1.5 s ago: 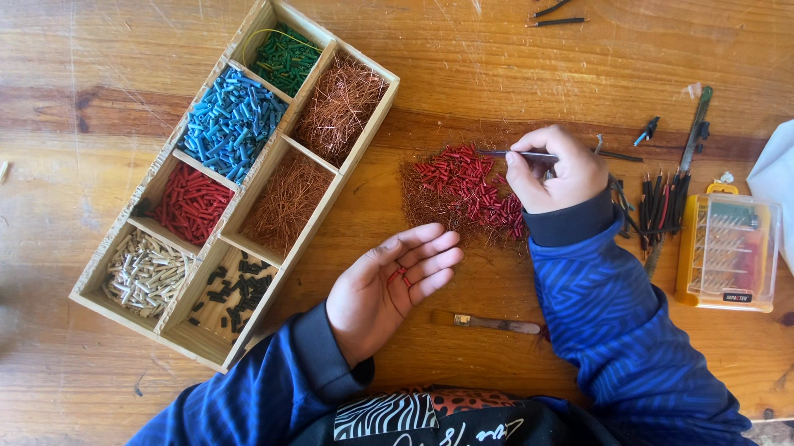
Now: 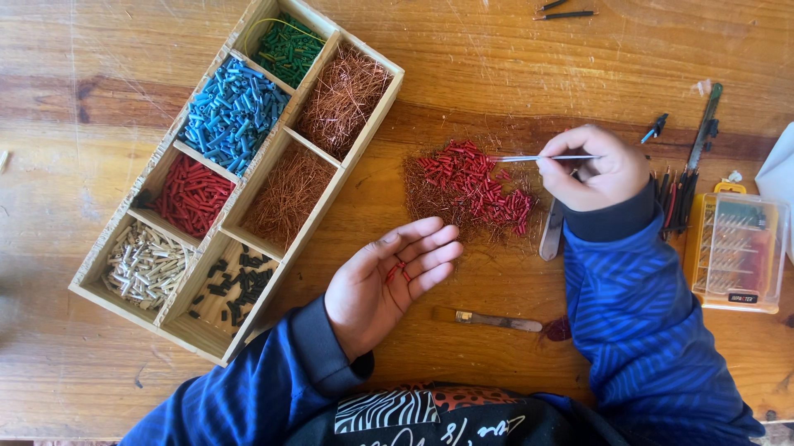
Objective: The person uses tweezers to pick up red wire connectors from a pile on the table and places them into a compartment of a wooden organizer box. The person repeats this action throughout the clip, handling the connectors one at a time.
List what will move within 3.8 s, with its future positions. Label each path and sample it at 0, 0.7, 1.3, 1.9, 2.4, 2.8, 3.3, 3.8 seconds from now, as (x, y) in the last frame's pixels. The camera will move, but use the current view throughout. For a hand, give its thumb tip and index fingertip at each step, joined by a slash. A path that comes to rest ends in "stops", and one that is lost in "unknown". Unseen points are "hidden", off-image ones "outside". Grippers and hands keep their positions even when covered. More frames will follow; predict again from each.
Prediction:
metal tweezers: (546, 157) (554, 168) (558, 165) (527, 159) (529, 156) (519, 157) (502, 221) (520, 148)
right hand: (540, 159)/(547, 154) (542, 168)/(552, 164) (545, 168)/(556, 162) (521, 161)/(527, 160) (524, 156)/(533, 152) (514, 155)/(514, 156) (508, 221)/(515, 214) (514, 144)/(517, 145)

